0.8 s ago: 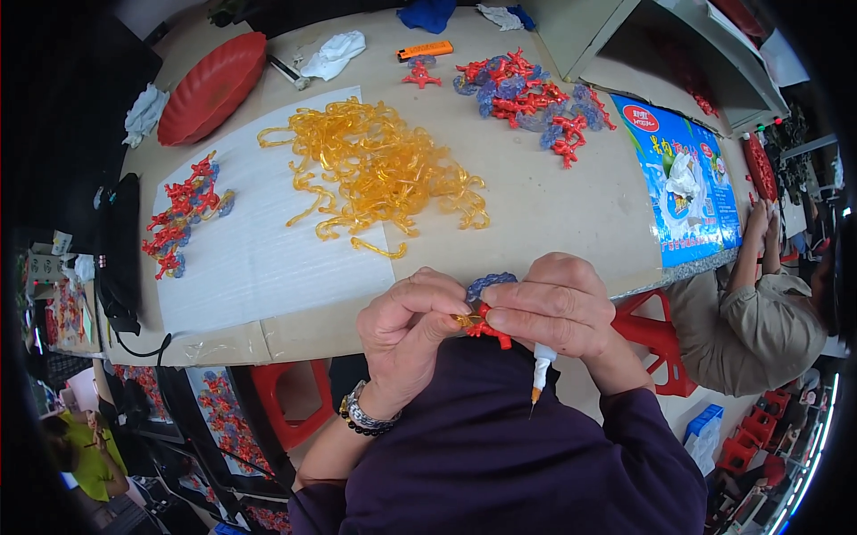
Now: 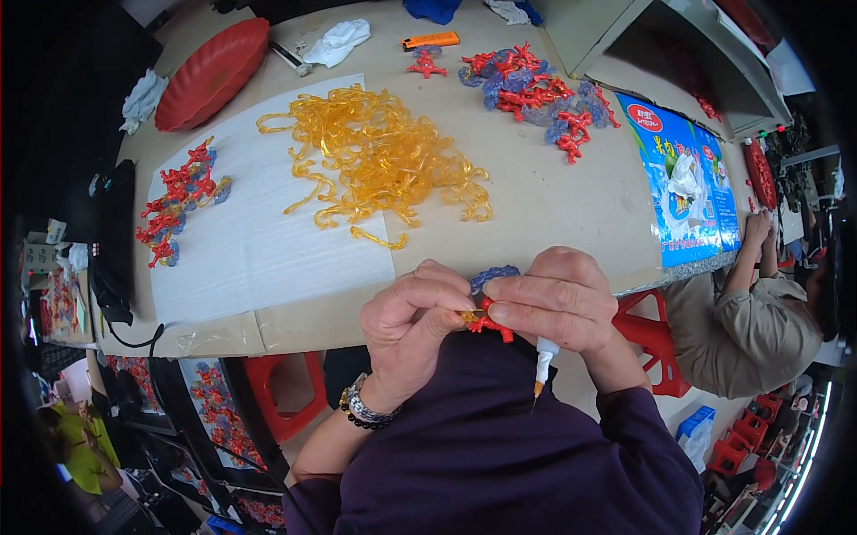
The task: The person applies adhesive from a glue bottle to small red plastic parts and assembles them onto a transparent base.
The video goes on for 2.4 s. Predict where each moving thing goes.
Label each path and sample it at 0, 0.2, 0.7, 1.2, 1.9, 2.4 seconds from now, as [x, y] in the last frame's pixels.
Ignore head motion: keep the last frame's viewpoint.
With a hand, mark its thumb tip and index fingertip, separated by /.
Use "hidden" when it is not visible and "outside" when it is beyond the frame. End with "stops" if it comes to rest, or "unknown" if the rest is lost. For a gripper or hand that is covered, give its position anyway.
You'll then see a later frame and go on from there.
white glue bottle with needle tip: [544, 358] [545, 358] [547, 348] [548, 327] [557, 332] [549, 331]
right hand: [496, 318]/[493, 306] [495, 315]/[495, 306] [496, 308]/[492, 302] [489, 297]/[494, 292] [496, 297]/[503, 295] [492, 291]/[495, 290]

